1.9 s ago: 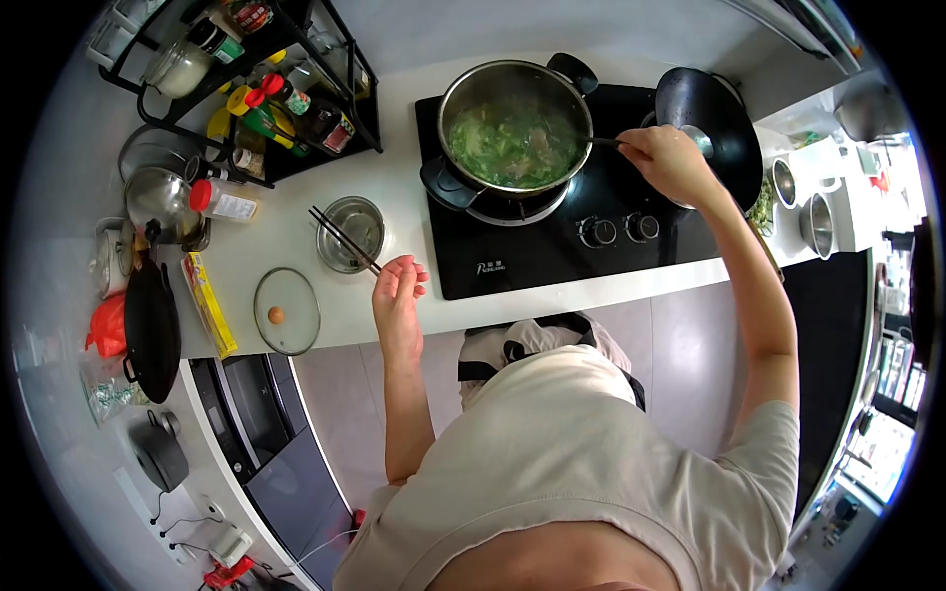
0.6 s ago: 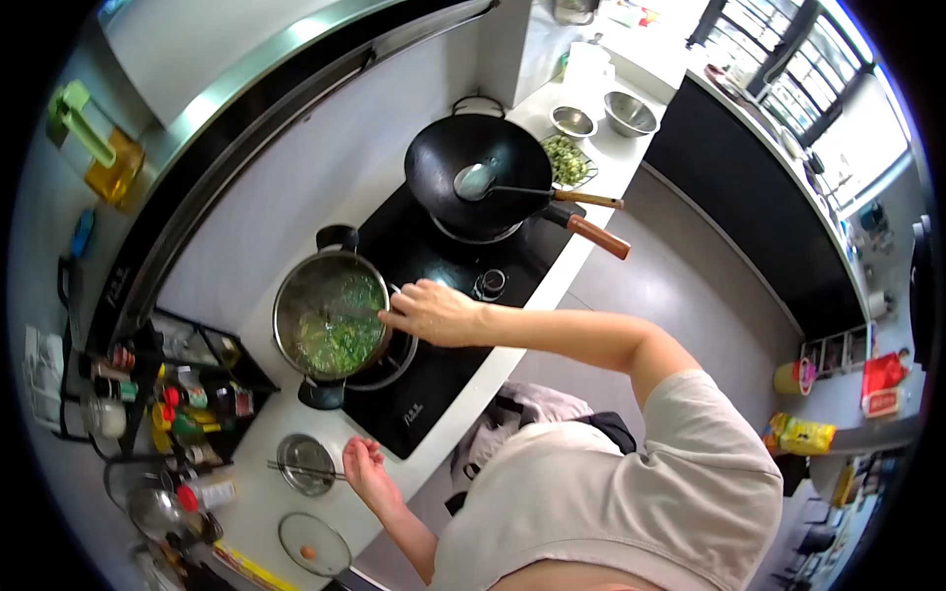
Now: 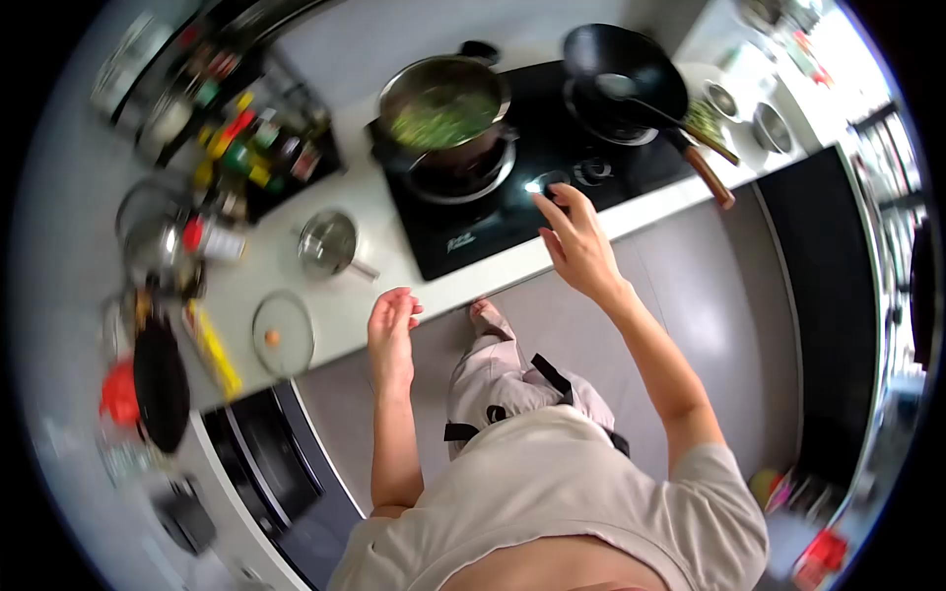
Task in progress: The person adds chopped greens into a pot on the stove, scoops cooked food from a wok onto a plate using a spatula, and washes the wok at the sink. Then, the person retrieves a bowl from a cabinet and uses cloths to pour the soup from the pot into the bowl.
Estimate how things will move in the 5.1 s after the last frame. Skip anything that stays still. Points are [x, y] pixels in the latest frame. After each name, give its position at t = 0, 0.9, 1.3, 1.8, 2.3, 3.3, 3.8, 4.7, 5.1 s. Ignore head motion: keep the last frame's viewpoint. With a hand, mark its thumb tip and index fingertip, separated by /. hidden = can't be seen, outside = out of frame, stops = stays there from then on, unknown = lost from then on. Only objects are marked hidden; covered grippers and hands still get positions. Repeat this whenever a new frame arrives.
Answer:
dark cabinet door: hidden [333, 361] [338, 370] [444, 373] [470, 352] [470, 352] [470, 352] [426, 401] [402, 380]
left hand: [404, 296]/[408, 294] [330, 459]/[336, 457] [295, 452]/[299, 448] [344, 391]/[346, 389] [319, 323]/[315, 318] [283, 268]/[281, 259] [297, 307]/[297, 298] [340, 488]/[336, 473] [331, 494]/[326, 474]
right hand: [550, 230]/[539, 198] [333, 361]/[336, 343] [337, 376]/[339, 370] [450, 416]/[461, 410] [441, 375]/[437, 371] [394, 328]/[388, 324] [411, 365]/[406, 360] [436, 440]/[443, 432] [371, 415]/[371, 408]

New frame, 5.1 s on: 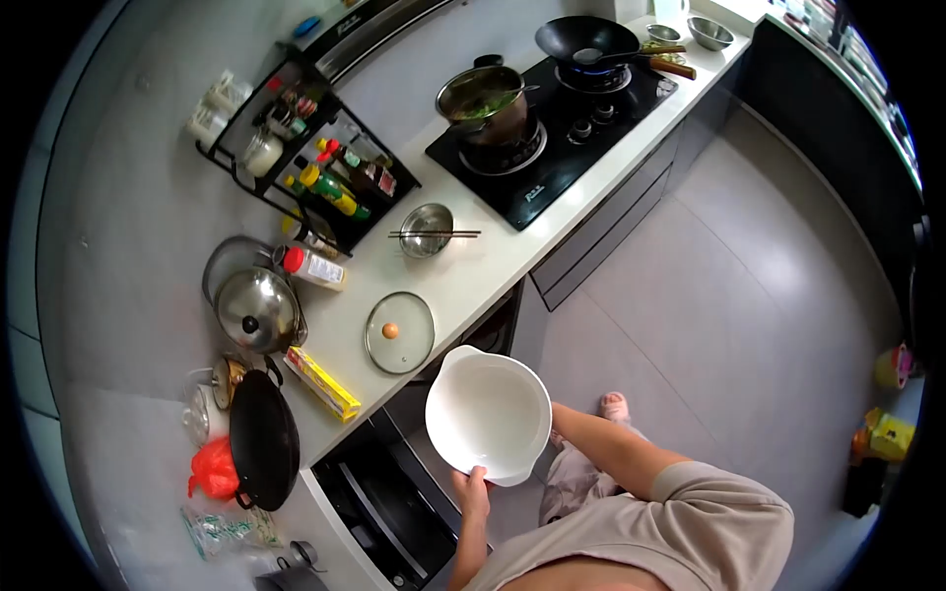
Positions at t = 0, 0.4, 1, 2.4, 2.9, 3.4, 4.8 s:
large white serving bowl: [488, 417] [673, 303] [870, 214] hidden hidden hidden hidden
dark cabinet door: [529, 337] [479, 358] stops
left hand: [482, 468]/[472, 451] [639, 353]/[631, 326] [855, 207]/[852, 197] unknown
right hand: [507, 393]/[504, 393] [738, 272]/[712, 270] [884, 242]/[884, 233] unknown

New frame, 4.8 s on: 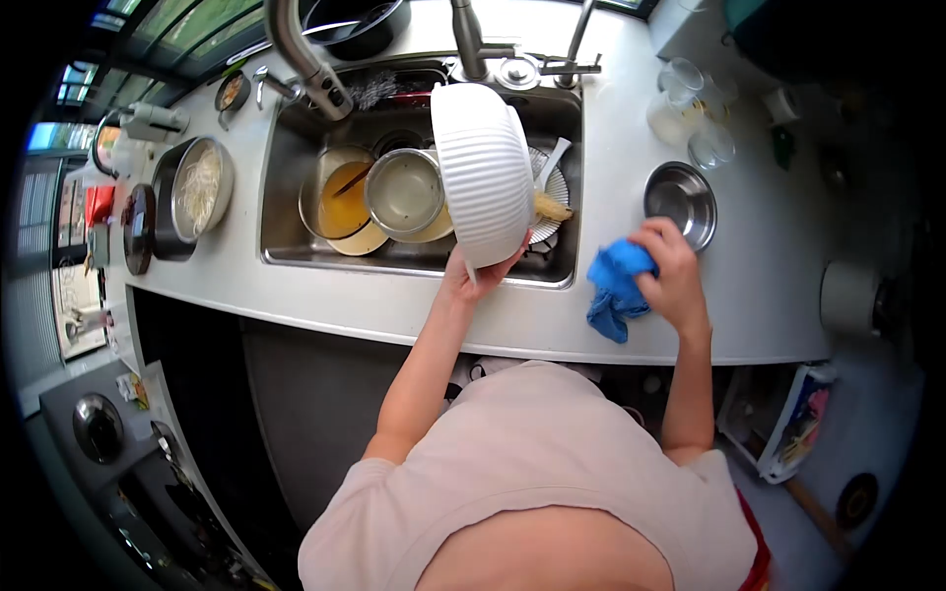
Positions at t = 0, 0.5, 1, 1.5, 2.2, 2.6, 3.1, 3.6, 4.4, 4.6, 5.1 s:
large white serving bowl: [482, 177] [498, 179] [294, 426] [275, 518] [268, 567] [264, 574] [262, 573] [258, 572] [244, 555] [241, 554] [235, 559]
bright blue cloth: [627, 266] [620, 276] [364, 351] [248, 476] [238, 538] [234, 547] [234, 549] [234, 553] [228, 549] stops
light blue cloth: [610, 307] [623, 297] [389, 359] [257, 475] [243, 538] [238, 548] [236, 552] [236, 556] [228, 554] stops
left hand: [475, 216]/[507, 207] [490, 250]/[526, 240] [306, 485]/[286, 462] [295, 541]/[292, 536] [276, 576]/[276, 574] [269, 580]/[270, 580] [267, 583]/[269, 580] [265, 583]/[264, 579] [250, 567]/[249, 563] [246, 566]/[246, 562] [236, 562]/[232, 560]
right hand: [646, 267]/[637, 239] [619, 308]/[624, 282] [366, 366]/[355, 341] [242, 480]/[245, 474] [234, 541]/[238, 539] [232, 550]/[233, 549] [230, 550]/[232, 551] [231, 553]/[232, 554] [228, 551]/[226, 548] [228, 549]/[225, 546] [220, 548]/[220, 544]

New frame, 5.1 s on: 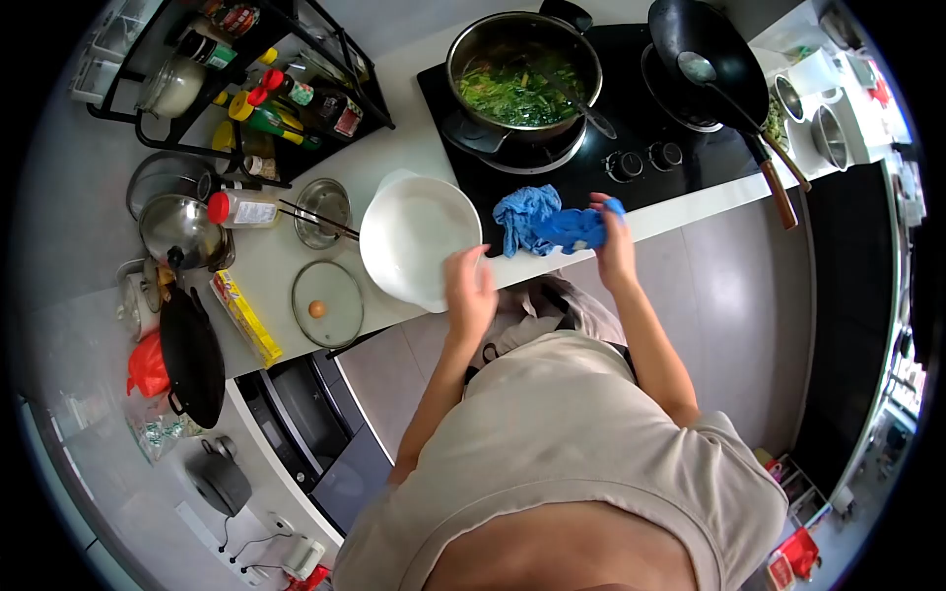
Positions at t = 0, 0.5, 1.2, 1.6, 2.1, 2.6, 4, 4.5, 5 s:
steel soup pot: [523, 78] [523, 78] [523, 78] [523, 78] [523, 78] [523, 78] [524, 79] [551, 175] [523, 281]
steel soup ladle: [576, 103] [570, 97] [545, 100] [552, 105] [448, 229] [461, 271] [421, 241] stops
bright blue cloth: [578, 228] [616, 141] [567, 155] [596, 175] [530, 274] [505, 254] [581, 21] [641, 83] [596, 216]
light blue cloth: [523, 216] [538, 213] [518, 234] [443, 259] [324, 318] [419, 216] [473, 150] [459, 278] [447, 353]
left hand: [486, 269]/[473, 248] [533, 224]/[532, 219] [492, 243]/[495, 234] [406, 280]/[414, 259] [299, 354]/[298, 327] [381, 241]/[391, 214] [459, 139]/[475, 142] [447, 269]/[471, 270] [433, 347]/[454, 345]
right hand: [605, 207]/[596, 195] [621, 110]/[615, 114] [576, 136]/[594, 116] [608, 159]/[624, 131] [540, 266]/[535, 240] [502, 306]/[497, 285] [561, 0]/[561, 0] [624, 59]/[617, 54] [576, 193]/[585, 177]

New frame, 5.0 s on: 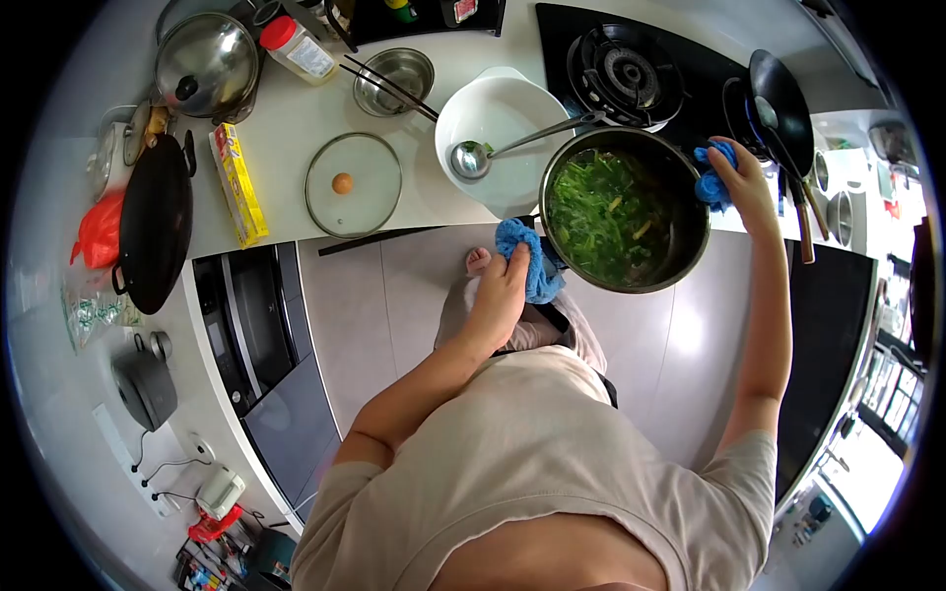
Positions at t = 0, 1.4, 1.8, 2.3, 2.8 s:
steel soup pot: [624, 210] [600, 198] [599, 196] [597, 187] [588, 158]
bright blue cloth: [714, 174] [683, 136] [680, 126] [670, 108] [606, 48]
left hand: [519, 245]/[532, 253] [499, 233]/[520, 235] [497, 233]/[518, 233] [496, 227]/[524, 227] [496, 214]/[528, 217]
right hand: [712, 148]/[710, 142] [662, 105]/[673, 103] [651, 96]/[667, 92] [631, 79]/[651, 74] [568, 44]/[582, 34]

